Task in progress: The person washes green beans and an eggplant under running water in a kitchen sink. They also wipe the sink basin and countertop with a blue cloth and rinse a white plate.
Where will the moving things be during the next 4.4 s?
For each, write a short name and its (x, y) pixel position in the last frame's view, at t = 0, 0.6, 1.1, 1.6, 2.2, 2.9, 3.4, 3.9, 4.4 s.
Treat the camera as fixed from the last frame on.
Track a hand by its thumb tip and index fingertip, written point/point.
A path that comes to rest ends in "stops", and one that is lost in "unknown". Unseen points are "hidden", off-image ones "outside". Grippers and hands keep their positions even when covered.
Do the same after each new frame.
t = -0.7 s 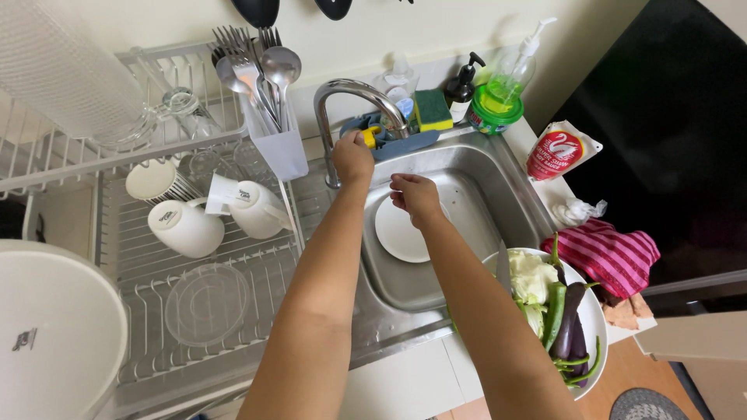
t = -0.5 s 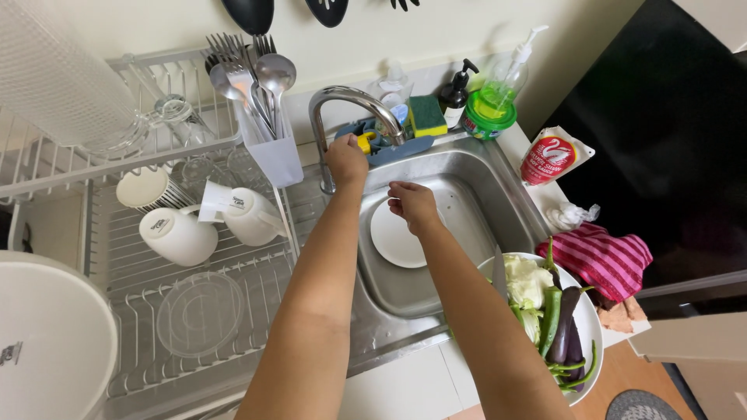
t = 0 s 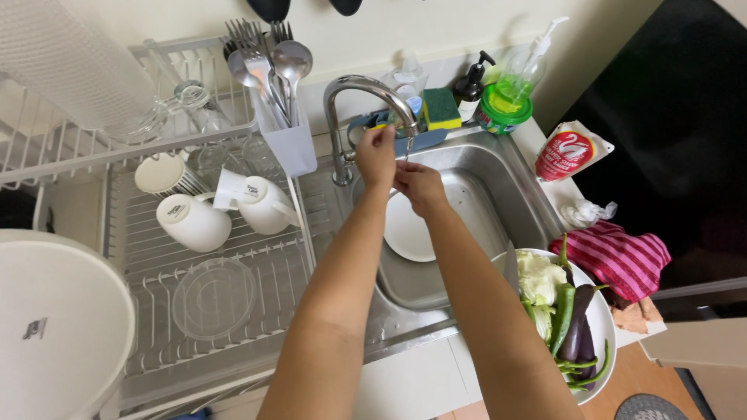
white plate: (412, 229) (418, 228) (415, 219) (422, 215) (454, 208) (454, 198) (413, 216) (415, 232) (411, 229)
left hand: (390, 127)/(387, 131) (401, 212)/(394, 204) (384, 220)/(379, 219) (394, 197)/(391, 196) (402, 203)/(406, 200) (401, 201)/(403, 193) (401, 195)/(397, 183) (387, 238)/(384, 233) (378, 238)/(376, 230)
right hand: (397, 169)/(395, 166) (426, 193)/(420, 191) (429, 191)/(424, 188) (430, 201)/(427, 198) (403, 201)/(420, 172) (412, 219)/(405, 187) (420, 207)/(420, 203) (400, 188)/(398, 186) (368, 149)/(371, 144)

